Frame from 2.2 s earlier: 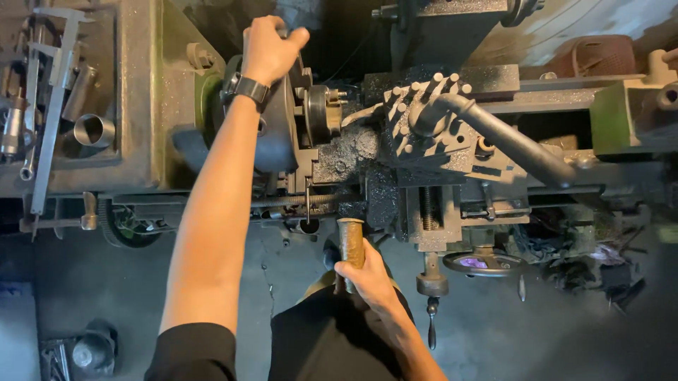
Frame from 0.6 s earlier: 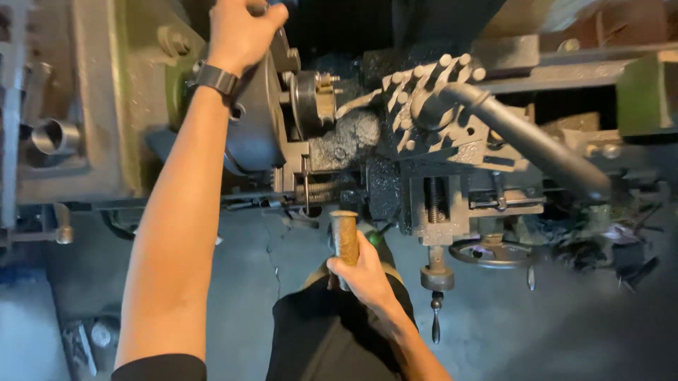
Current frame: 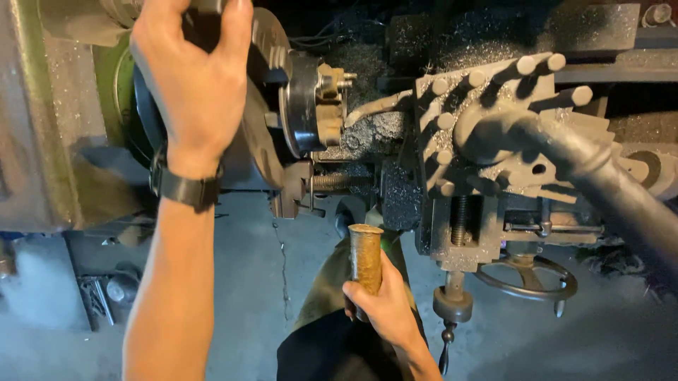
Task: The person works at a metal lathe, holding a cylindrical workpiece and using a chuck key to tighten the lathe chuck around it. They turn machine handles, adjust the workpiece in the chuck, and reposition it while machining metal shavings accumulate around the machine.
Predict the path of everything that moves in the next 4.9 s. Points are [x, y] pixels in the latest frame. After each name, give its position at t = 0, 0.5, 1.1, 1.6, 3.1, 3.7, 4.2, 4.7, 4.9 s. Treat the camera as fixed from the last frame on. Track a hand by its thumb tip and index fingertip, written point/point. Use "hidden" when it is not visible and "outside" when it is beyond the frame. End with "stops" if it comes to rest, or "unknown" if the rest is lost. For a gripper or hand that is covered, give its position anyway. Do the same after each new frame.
brass cylindrical bar: [366, 262] [373, 253] [369, 262] [366, 255] [361, 208] [363, 210] [368, 242] [373, 260] [373, 263]
steel lathe chuck: [238, 111] [214, 88] [232, 111] [232, 84] [226, 116] [228, 113] [225, 115] [225, 102] [229, 103]
left hand: [238, 11]/[221, 8] [250, 121]/[230, 116] [338, 229]/[336, 202] [225, 134]/[198, 69] [324, 168]/[316, 100] [325, 167]/[319, 101] [325, 88]/[253, 8] [264, 52]/[251, 51] [301, 209]/[293, 194]
right hand: [346, 286]/[350, 253] [351, 278]/[358, 251] [348, 285]/[355, 254] [346, 276]/[351, 252] [342, 224]/[357, 193] [342, 226]/[354, 199] [352, 255]/[358, 230] [358, 276]/[363, 246] [359, 279]/[364, 248]

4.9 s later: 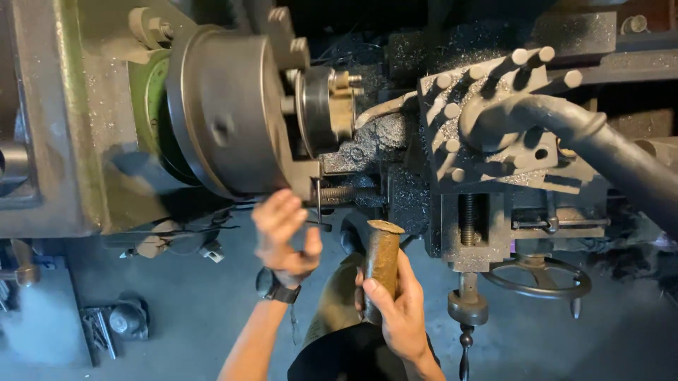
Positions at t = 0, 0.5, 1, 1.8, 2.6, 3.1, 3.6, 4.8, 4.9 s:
brass cylindrical bar: [381, 265] [384, 268] [382, 274] [384, 277] [394, 279] [398, 292] [390, 295] [493, 238] [482, 222]
steel lathe chuck: [238, 114] [243, 114] [242, 110] [239, 103] [248, 104] [268, 85] [262, 58] [241, 88] [241, 88]
left hand: [309, 213]/[301, 199] [315, 243]/[315, 235] unknown
right hand: [368, 281]/[371, 251] [368, 283]/[372, 254] [359, 294]/[371, 249] [365, 300]/[377, 251] [371, 294]/[383, 253] [377, 300]/[390, 259] [376, 301]/[388, 260] [473, 232]/[504, 215] [465, 221]/[498, 205]

